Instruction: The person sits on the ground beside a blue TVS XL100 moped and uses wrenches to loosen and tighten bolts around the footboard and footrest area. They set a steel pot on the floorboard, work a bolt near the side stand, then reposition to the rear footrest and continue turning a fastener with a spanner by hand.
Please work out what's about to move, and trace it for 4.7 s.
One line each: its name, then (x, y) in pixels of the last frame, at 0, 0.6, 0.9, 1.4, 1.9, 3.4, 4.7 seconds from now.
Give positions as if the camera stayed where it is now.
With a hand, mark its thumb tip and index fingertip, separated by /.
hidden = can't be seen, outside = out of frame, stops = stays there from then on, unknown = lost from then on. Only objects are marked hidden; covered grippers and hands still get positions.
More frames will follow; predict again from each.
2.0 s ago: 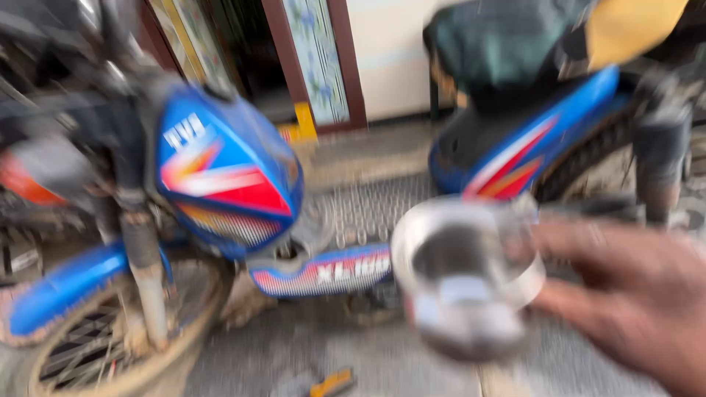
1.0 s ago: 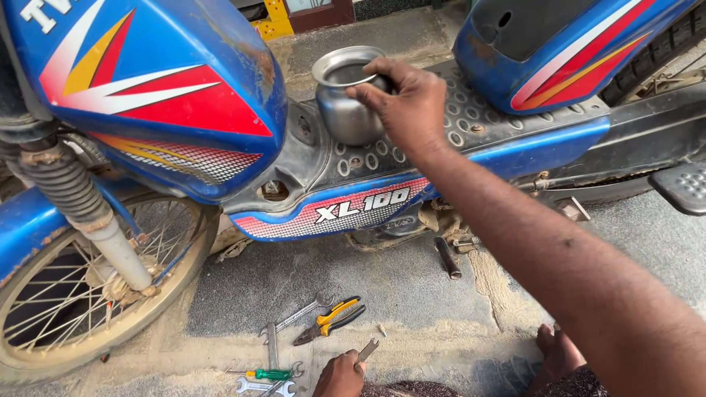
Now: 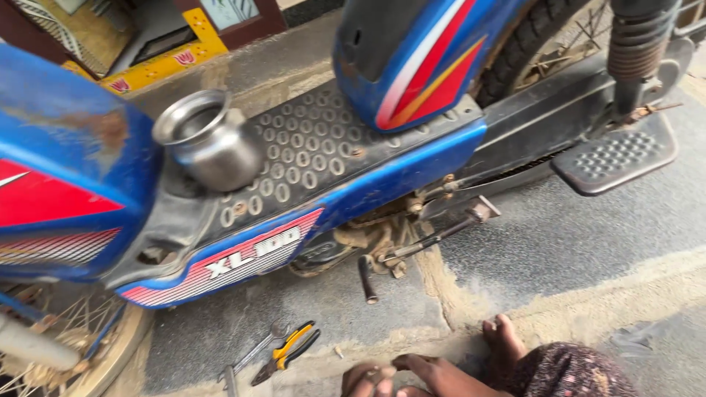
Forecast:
flat rusty spanner: (370, 315) (446, 208) (446, 196) (444, 193) (445, 189) (444, 192) (455, 204)
small bolt: (448, 180) (448, 180) (448, 180) (448, 180) (437, 167) (435, 170) (436, 173)
left hand: (394, 376)/(396, 367) (443, 212)/(437, 205) (443, 197)/(437, 190) (445, 196)/(435, 185) (450, 193)/(438, 189) (456, 186)/(436, 207) (455, 186)/(452, 214)
right hand: (402, 391)/(398, 365) (446, 232)/(440, 246) (446, 217)/(439, 229) (446, 210)/(436, 219) (446, 210)/(445, 218) (448, 217)/(451, 212) (486, 218)/(458, 252)

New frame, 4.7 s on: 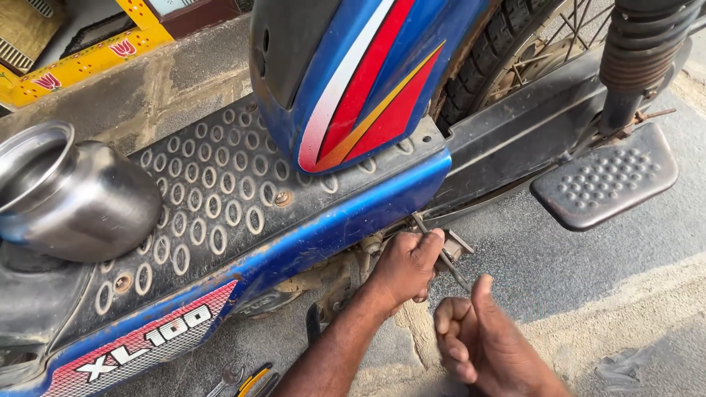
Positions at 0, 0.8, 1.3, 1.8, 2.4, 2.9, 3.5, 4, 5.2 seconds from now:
small bolt: (415, 215) (415, 211) (407, 208) (410, 206) (415, 205) (412, 206) (410, 209) (413, 205) (410, 201)
left hand: (440, 231)/(438, 265) (443, 235)/(431, 271) (454, 230)/(442, 263) (433, 223)/(432, 256) (443, 236)/(421, 268) (435, 236)/(423, 267) (443, 231)/(432, 265) (445, 228)/(435, 260) (440, 234)/(427, 264)
right hand: (481, 280)/(447, 325) (459, 282)/(438, 319) (446, 275)/(447, 289) (474, 268)/(437, 313) (438, 289)/(434, 302) (447, 284)/(420, 308) (459, 272)/(441, 289) (443, 277)/(460, 284) (457, 263)/(435, 294)

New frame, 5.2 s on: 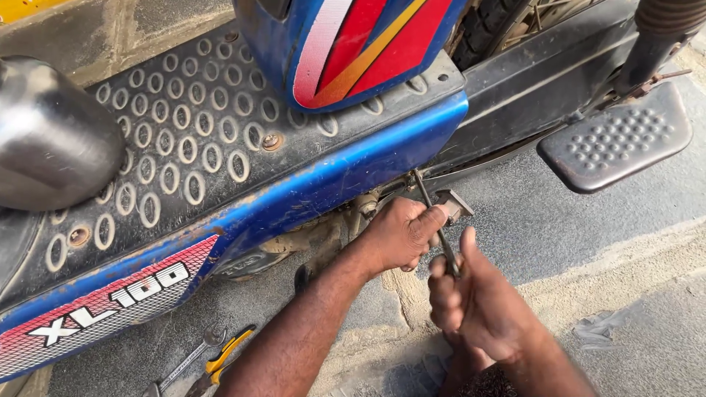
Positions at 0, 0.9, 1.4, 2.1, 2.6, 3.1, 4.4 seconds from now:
left hand: (448, 210)/(430, 242) (447, 195)/(438, 230) (443, 194)/(434, 233) (440, 206)/(425, 238) (438, 200)/(428, 234) (451, 204)/(432, 237) (438, 199)/(428, 230)
right hand: (465, 241)/(439, 273) (432, 262)/(441, 255) (467, 244)/(463, 275) (430, 271)/(439, 283) (462, 238)/(458, 266) (438, 236)/(445, 226) (421, 256)/(441, 279)

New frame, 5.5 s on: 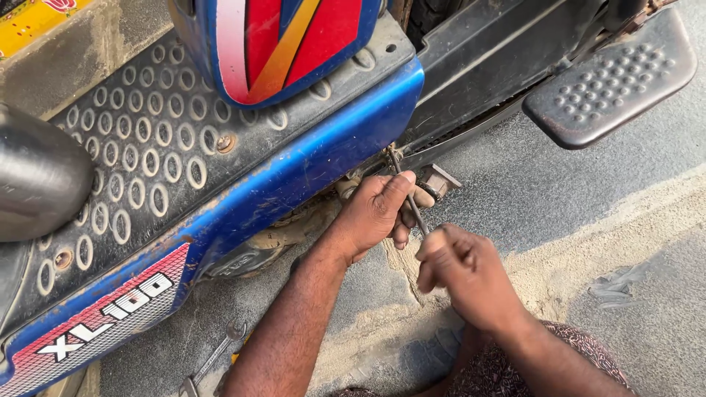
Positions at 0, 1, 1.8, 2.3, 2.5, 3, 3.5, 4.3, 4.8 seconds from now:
flat rusty spanner: (409, 196) (436, 199) (482, 188) (455, 211) (435, 241) (422, 247) (430, 217) (465, 168) (586, 223)
small bolt: (390, 148) hidden (431, 152) (399, 192) (379, 238) hidden hidden hidden hidden
left hand: (409, 173)/(426, 205) (392, 145)/(410, 168) (392, 147)/(411, 152) (379, 185)/(392, 191) (360, 239)/(369, 234) (311, 349)/(312, 342) (328, 330)/(328, 322) (337, 343)/(326, 329) (443, 336)/(405, 295)
right hand: (430, 239)/(429, 264) (449, 221)/(453, 226) (516, 211)/(506, 224) (499, 219)/(502, 236) (486, 239)/(493, 256) (473, 242)/(479, 262) (473, 219)/(476, 236) (492, 202)/(478, 181) (604, 272)/(594, 248)

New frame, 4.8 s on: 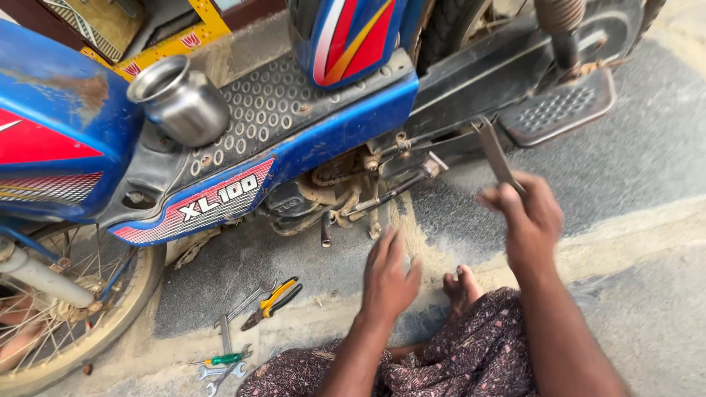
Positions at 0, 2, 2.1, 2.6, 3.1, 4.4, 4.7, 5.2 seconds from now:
flat rusty spanner: (498, 160) hidden hidden hidden hidden (380, 178) stops
moped side stand: (392, 193) (372, 257) (371, 250) (369, 240) (372, 252) (369, 258) stops
left hand: (417, 257)/(394, 228) (382, 266)/(375, 274) (381, 261)/(373, 270) (370, 257)/(363, 259) (378, 267)/(372, 270) (390, 272)/(391, 274) stops
right hand: (507, 189)/(504, 178) (523, 388)/(501, 375) (509, 360)/(489, 351) (493, 248)/(478, 259) (485, 237)/(476, 244) (391, 171)/(377, 176) (391, 172)/(372, 182) (391, 172)/(371, 184)

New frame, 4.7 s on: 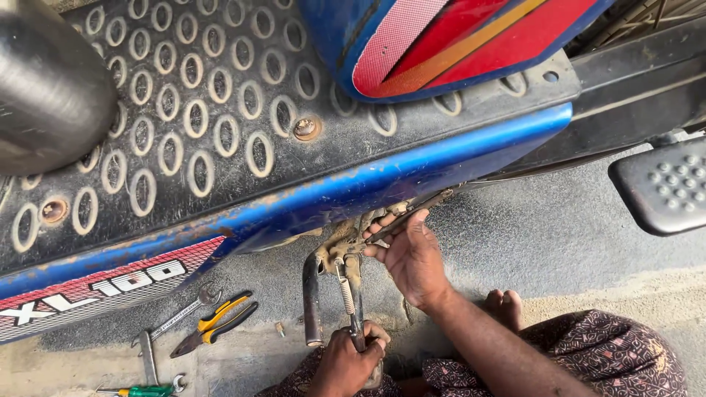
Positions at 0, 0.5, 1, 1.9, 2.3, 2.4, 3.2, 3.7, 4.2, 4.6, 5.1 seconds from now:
flat rusty spanner: (405, 217) (404, 216) (413, 213) (490, 201) (444, 226) (437, 222) (435, 226) (433, 226) (441, 220) (497, 198) (484, 237)
left hand: (382, 344)/(383, 344) (380, 345)/(382, 344) (379, 347)/(384, 344) (374, 346)/(383, 342) (371, 344)/(371, 336) (371, 345)/(372, 336) (380, 341)/(383, 335) (380, 343)/(384, 337) (379, 344)/(380, 340) (376, 344)/(374, 337) (373, 326)/(351, 322)
right hand: (423, 213)/(388, 219) (423, 214)/(384, 222) (397, 222)/(378, 226) (517, 218)/(508, 206) (432, 244)/(425, 244) (425, 245)/(420, 246) (422, 249)/(417, 246) (417, 246)/(411, 244) (430, 233)/(422, 241) (520, 210)/(509, 198) (476, 248)/(472, 246)

